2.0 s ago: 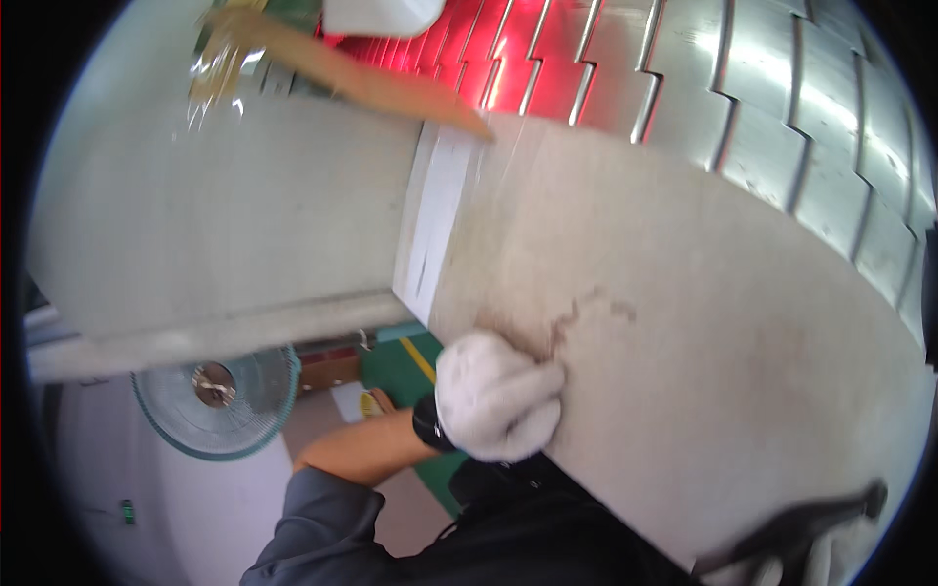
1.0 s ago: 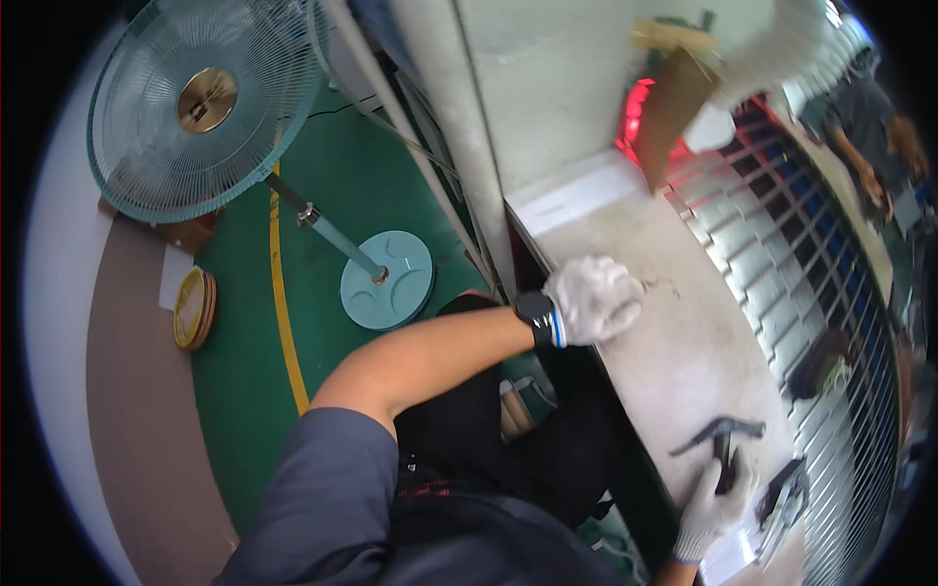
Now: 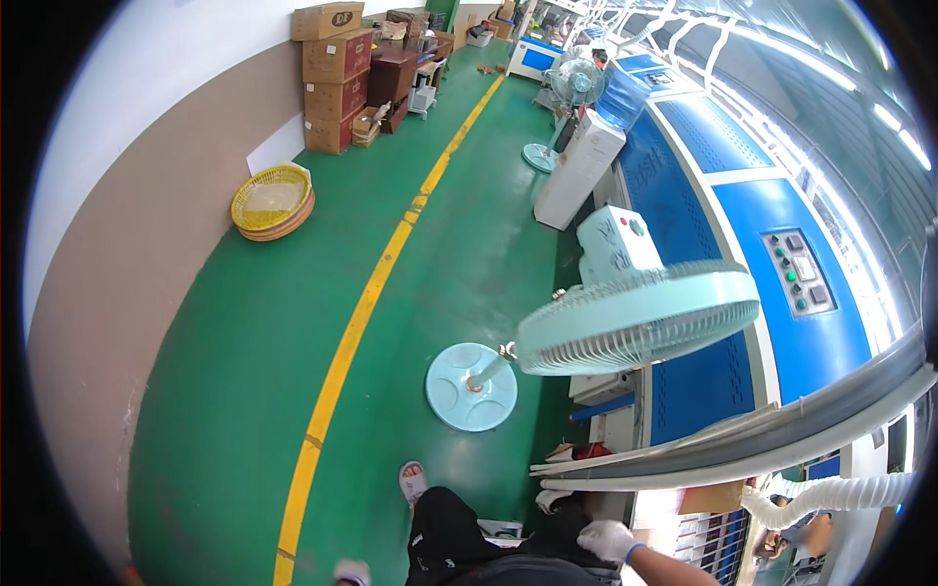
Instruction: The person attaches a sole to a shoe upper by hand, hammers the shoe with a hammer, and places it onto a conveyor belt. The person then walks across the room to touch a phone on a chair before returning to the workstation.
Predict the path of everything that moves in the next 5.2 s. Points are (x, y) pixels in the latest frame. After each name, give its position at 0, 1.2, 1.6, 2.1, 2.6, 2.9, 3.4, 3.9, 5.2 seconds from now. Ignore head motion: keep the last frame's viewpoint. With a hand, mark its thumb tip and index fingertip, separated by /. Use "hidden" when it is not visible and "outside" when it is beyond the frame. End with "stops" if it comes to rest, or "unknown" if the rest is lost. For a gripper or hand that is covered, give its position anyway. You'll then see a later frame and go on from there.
left hand: (371, 564)/(363, 562) (236, 290)/(237, 300) (280, 223)/(273, 233) (362, 120)/(358, 127) (383, 112)/(378, 118) (429, 72)/(425, 76) (440, 72)/(434, 74) (462, 66)/(459, 69) (482, 44)/(480, 47)
right hand: (581, 536)/(585, 535) (407, 257)/(412, 267) (419, 251)/(427, 265) (437, 201)/(440, 211) (498, 100)/(500, 108) (473, 131)/(478, 138) (509, 97)/(512, 103) (523, 72)/(525, 77) (523, 65)/(525, 68)

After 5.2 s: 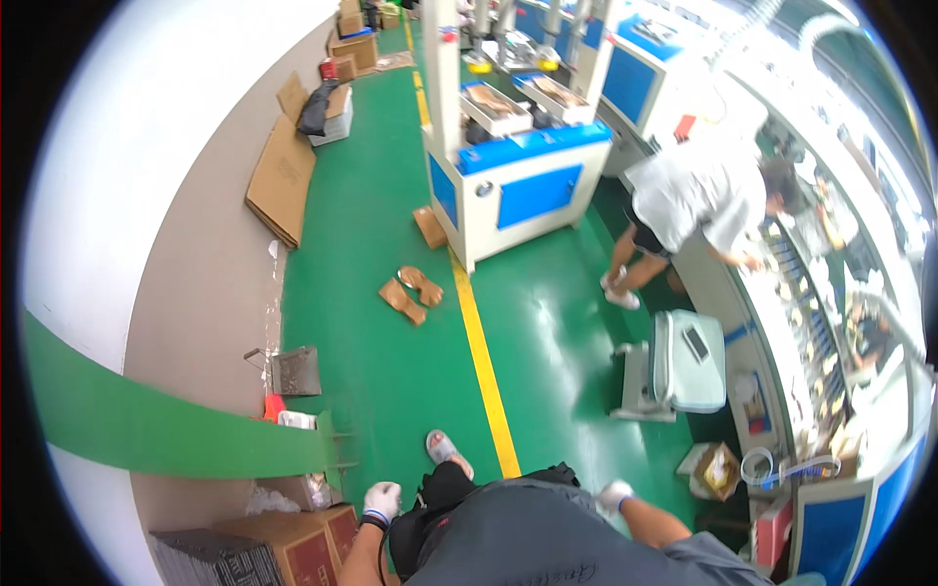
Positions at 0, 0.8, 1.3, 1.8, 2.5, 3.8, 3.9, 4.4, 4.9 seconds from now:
left hand: (410, 473)/(410, 476) (326, 337)/(328, 346) (318, 246)/(319, 254) (350, 254)/(349, 259) (439, 254)/(438, 254) (649, 354)/(639, 347) (659, 359)/(649, 354) (680, 374)/(671, 370) (701, 357)/(708, 341)
right hand: (607, 497)/(617, 497) (464, 250)/(474, 258) (455, 293)/(465, 299) (413, 249)/(421, 260) (456, 450)/(455, 459) (628, 500)/(619, 504) (629, 512)/(620, 517) (624, 500)/(614, 505) (609, 473)/(600, 478)

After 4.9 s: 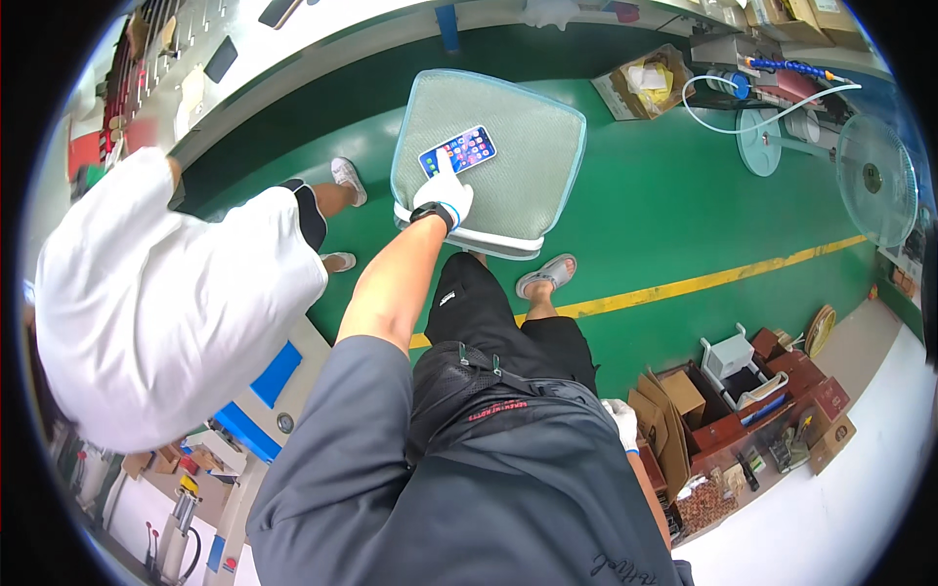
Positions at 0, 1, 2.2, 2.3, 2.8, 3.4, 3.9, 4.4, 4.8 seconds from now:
left hand: (470, 185)/(438, 149) (462, 178)/(448, 136) (470, 183)/(447, 141) (470, 183)/(447, 140) (473, 216)/(459, 176) (470, 261)/(454, 253) (509, 291)/(487, 284) (585, 290)/(559, 282) (695, 240)/(676, 226)
right hand: (601, 399)/(601, 398) (579, 406)/(581, 406) (579, 404)/(581, 404) (579, 404)/(581, 404) (581, 399)/(582, 400) (615, 362)/(616, 363) (651, 338)/(648, 338) (693, 340)/(690, 343) (753, 331)/(748, 330)

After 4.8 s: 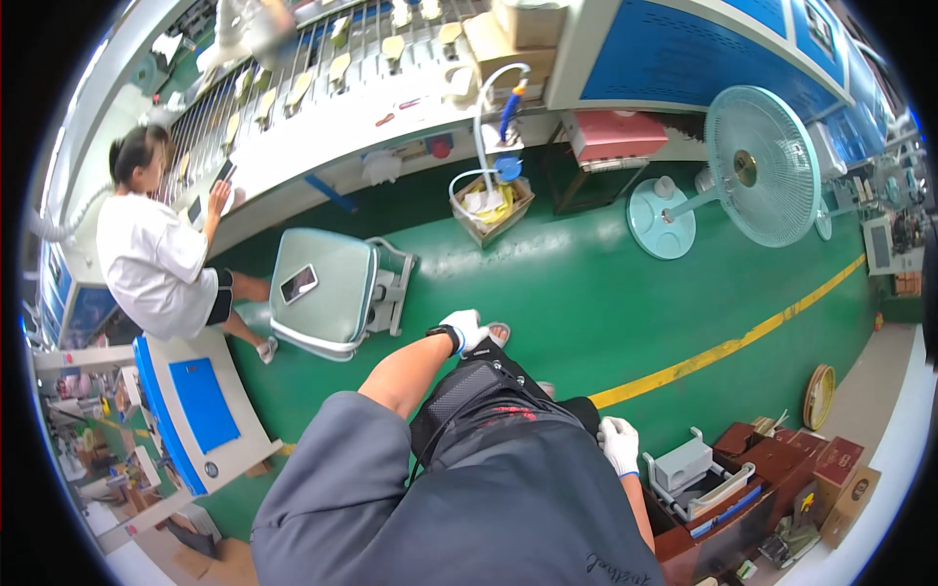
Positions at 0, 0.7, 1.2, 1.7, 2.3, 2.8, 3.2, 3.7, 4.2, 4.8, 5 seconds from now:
left hand: (487, 329)/(475, 321) (662, 304)/(644, 299) (759, 283)/(749, 276) (824, 268)/(816, 262) (835, 254)/(828, 251) (857, 248)/(852, 244) (862, 250)/(856, 248) (873, 230)/(869, 228) (871, 217)/(867, 215) (859, 194)/(857, 196) (858, 188)/(856, 190)
right hand: (602, 417)/(599, 419) (735, 409)/(730, 413) (762, 400)/(751, 409) (810, 360)/(802, 366) (853, 332)/(848, 337) (859, 318)/(855, 321) (882, 302)/(879, 305) (876, 292)/(874, 297) (881, 259)/(879, 263) (881, 209)/(880, 212) (879, 200)/(878, 201)

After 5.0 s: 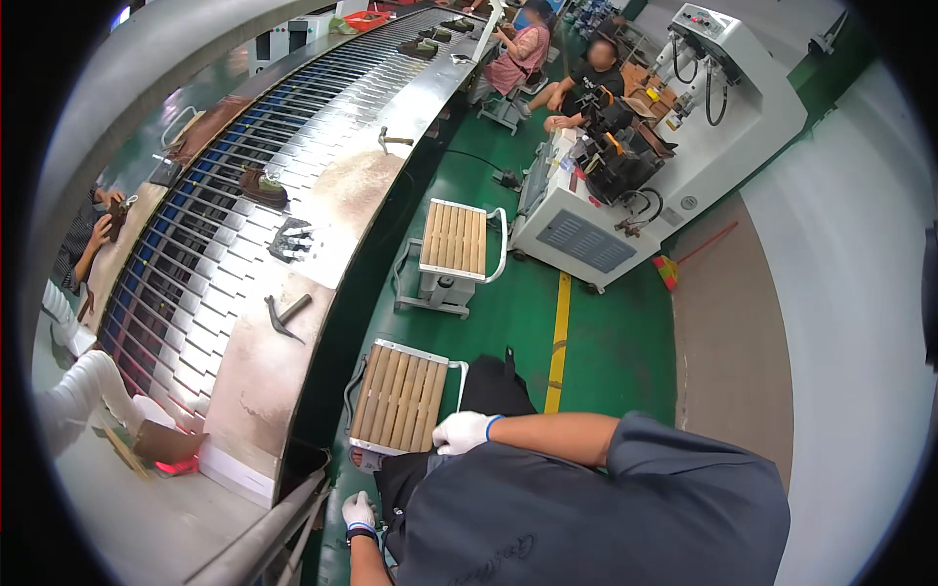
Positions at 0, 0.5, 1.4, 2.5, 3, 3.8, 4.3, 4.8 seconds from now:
left hand: (362, 487)/(366, 490) (322, 449)/(315, 449) (333, 392)/(318, 388) (343, 364)/(338, 363) stops
right hand: (441, 447)/(441, 441) (358, 396)/(363, 392) (360, 382)/(361, 381) (357, 399)/(346, 394) (345, 394)/(350, 396) stops

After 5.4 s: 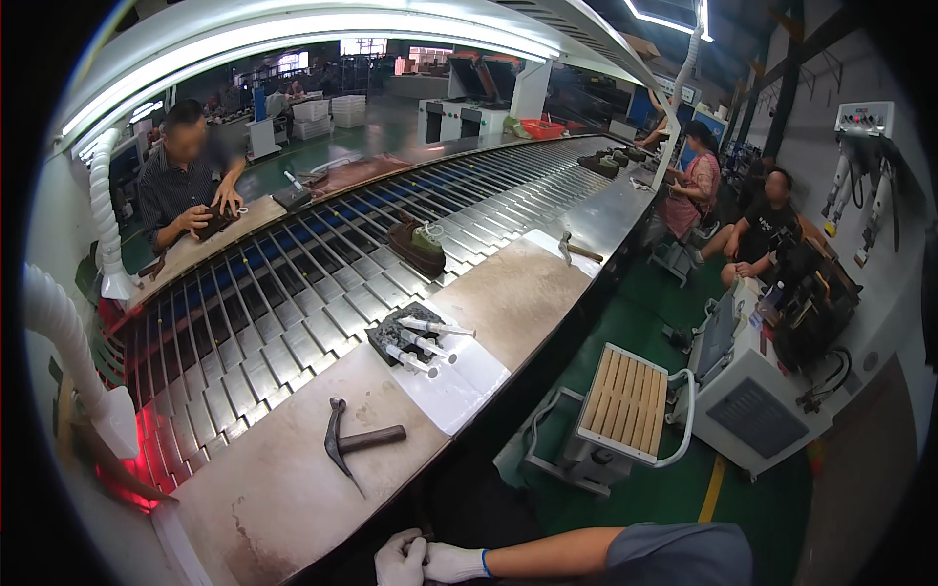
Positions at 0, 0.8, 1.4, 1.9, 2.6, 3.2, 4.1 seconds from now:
right hand: (414, 565)/(409, 564) (409, 564)/(409, 566) (409, 568)/(413, 573) (408, 570)/(415, 576) (408, 574)/(420, 583) (405, 572)/(419, 583) (412, 572)/(411, 570)

